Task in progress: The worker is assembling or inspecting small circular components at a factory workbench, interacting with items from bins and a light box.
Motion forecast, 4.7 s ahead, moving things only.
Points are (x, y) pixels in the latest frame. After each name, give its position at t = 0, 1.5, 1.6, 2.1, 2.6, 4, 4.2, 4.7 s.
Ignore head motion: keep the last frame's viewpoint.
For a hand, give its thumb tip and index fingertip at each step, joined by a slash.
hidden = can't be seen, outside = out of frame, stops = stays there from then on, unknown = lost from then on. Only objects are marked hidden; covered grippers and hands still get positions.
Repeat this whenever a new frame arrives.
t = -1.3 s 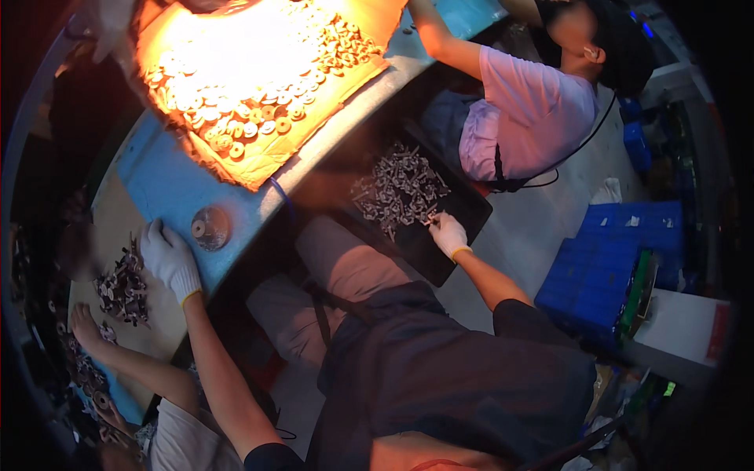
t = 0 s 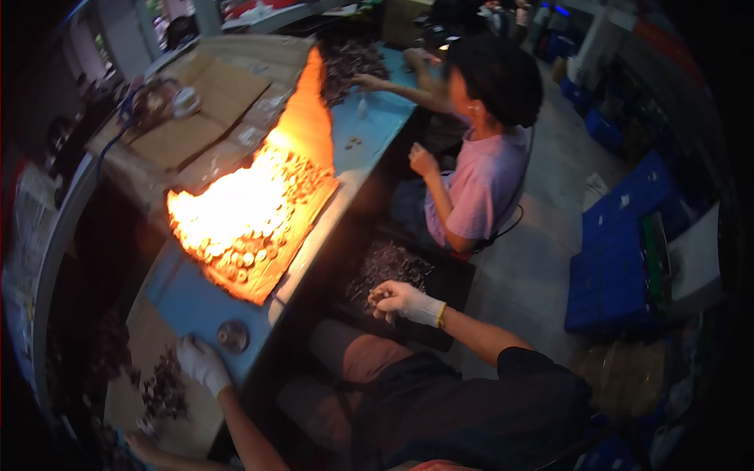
small brown plastic figurine: (379, 301) hidden hidden (221, 332) (231, 339) (260, 360) (262, 364) (288, 369)
left hand: (196, 337)/(189, 333) (206, 329)/(198, 324) (205, 332)/(198, 327) (218, 333)/(214, 327) (216, 346)/(229, 336) (240, 363)/(265, 359) (248, 368)/(273, 372) (287, 373)/(291, 379)
right hand: (382, 301)/(374, 294) (230, 330)/(228, 312) (227, 332)/(229, 314) (225, 331)/(227, 314) (214, 336)/(216, 320) (248, 353)/(242, 337) (254, 351)/(245, 342) (280, 360)/(277, 358)

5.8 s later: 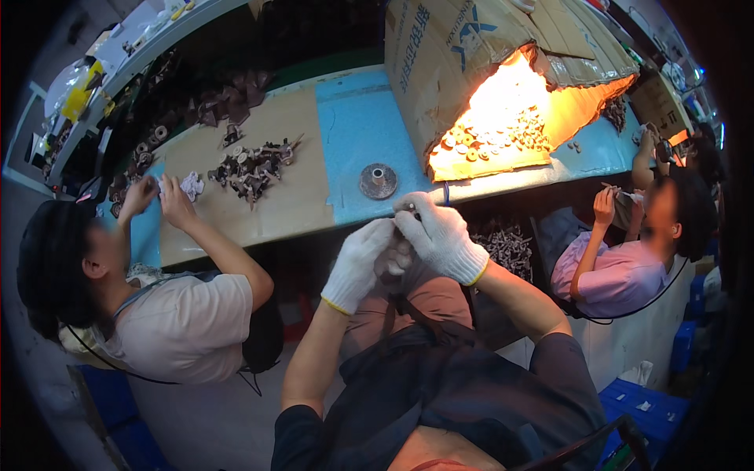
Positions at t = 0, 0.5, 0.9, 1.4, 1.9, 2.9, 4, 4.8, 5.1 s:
small brown plastic figurine: (397, 235) (407, 229) (411, 226) (409, 234) (350, 183) hidden hidden hidden hidden
left hand: (383, 221)/(405, 228) (405, 237)/(399, 213) (394, 231)/(404, 231) (391, 229)/(407, 230) (343, 185)/(334, 174) (333, 153)/(325, 151) (340, 147)/(331, 135) (348, 146)/(340, 133) (345, 145)/(336, 131)
right hand: (400, 219)/(405, 205) (417, 210)/(408, 211) (408, 228)/(411, 204) (413, 226)/(412, 210) (416, 220)/(406, 220) (466, 227)/(460, 225) (475, 100)/(478, 96) (382, 174)/(382, 173) (384, 170)/(385, 164)

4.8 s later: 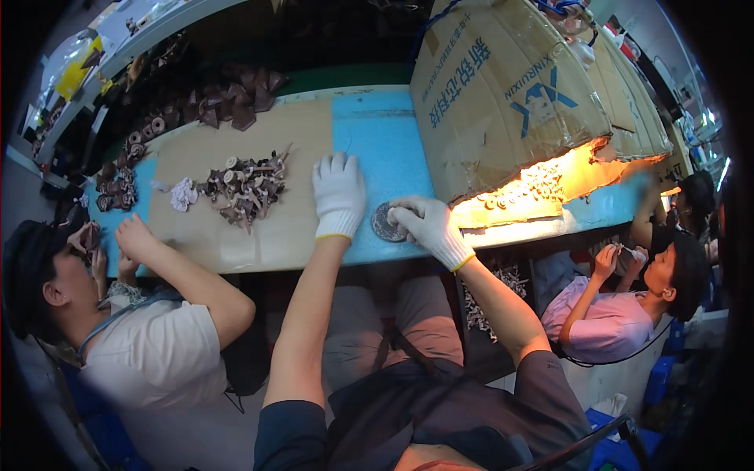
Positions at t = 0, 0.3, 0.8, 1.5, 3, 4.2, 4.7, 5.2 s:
small brown plastic figurine: hidden hidden hidden (490, 320) (463, 305) hidden hidden (387, 218)
left hand: (358, 172)/(352, 156) (355, 171)/(347, 153) (345, 170)/(338, 154) (342, 167)/(333, 152) (353, 169)/(347, 157) (362, 168)/(354, 154) (399, 193)/(408, 190) (375, 218)/(394, 223)
right hand: (394, 212)/(393, 208) (397, 207)/(397, 199) (481, 328)/(487, 327) (483, 331)/(486, 321) (452, 311)/(449, 297) (391, 209)/(402, 191) (402, 228)/(407, 223) (384, 215)/(388, 197)

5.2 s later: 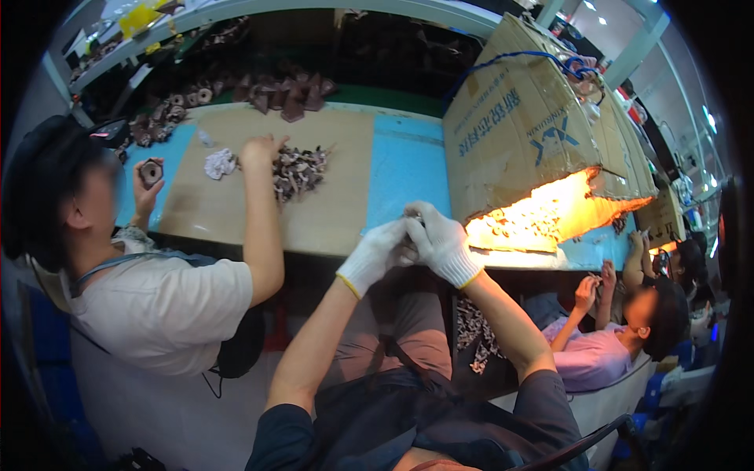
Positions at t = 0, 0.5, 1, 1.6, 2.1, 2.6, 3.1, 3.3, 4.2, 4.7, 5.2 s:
small brown plastic figurine: (415, 224) (426, 230) (358, 172) hidden hidden hidden hidden hidden hidden hidden hidden
left hand: (406, 220)/(419, 229) (423, 216)/(426, 222) (358, 173)/(347, 168) (333, 169)/(333, 162) (368, 181)/(369, 170) (370, 186)/(372, 175) (370, 186)/(372, 176) (370, 185)/(372, 175) (378, 186)/(379, 175) stops
right hand: (414, 220)/(417, 207) (436, 218)/(436, 203) (428, 246)/(425, 235) (468, 340)/(466, 339) (472, 345)/(469, 345) (506, 194)/(507, 194) (493, 186)/(497, 185) (494, 182)/(499, 182) (420, 228)/(423, 217) (420, 241)/(416, 221) (460, 269)/(465, 252)

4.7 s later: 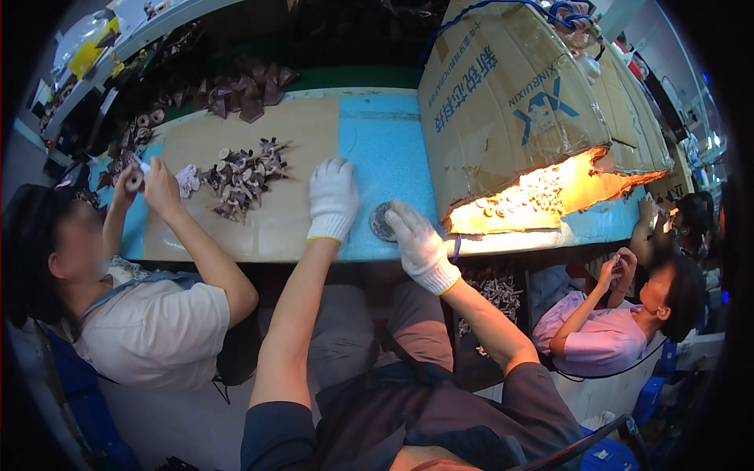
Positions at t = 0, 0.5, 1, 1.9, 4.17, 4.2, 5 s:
small brown plastic figurine: hidden hidden (479, 350) (474, 329) (413, 208) (412, 208) (386, 208)
left hand: (350, 176)/(350, 163) (348, 175)/(348, 163) (338, 170)/(338, 157) (339, 171)/(337, 158) (338, 185)/(343, 172) (339, 185)/(343, 172) (345, 183)/(348, 172)
right hand: (401, 233)/(391, 212) (446, 262)/(448, 245) (490, 346)/(498, 350) (482, 320)/(472, 324) (407, 216)/(418, 195) (406, 215)/(417, 195) (393, 216)/(408, 202)

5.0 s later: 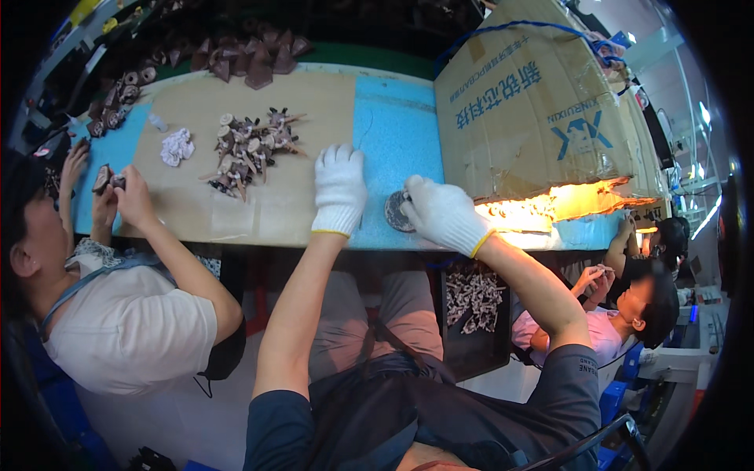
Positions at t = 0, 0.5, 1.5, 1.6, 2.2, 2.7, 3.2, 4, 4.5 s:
small brown plastic figurine: (406, 197) (406, 192) (364, 170) (294, 121) (301, 133) (307, 143) stops
left hand: (357, 165)/(360, 154) (358, 162)/(362, 153) (363, 168)/(348, 156) (314, 130)/(301, 124) (333, 145)/(331, 133) (343, 169)/(347, 157) (354, 168)/(359, 158) stops
right hand: (408, 205)/(423, 193) (406, 201)/(421, 189) (427, 228)/(407, 235) (420, 262)/(408, 264) (479, 263)/(468, 265) (496, 155)/(497, 153) (508, 150)/(512, 155) (412, 213)/(408, 198) (414, 219)/(410, 201)

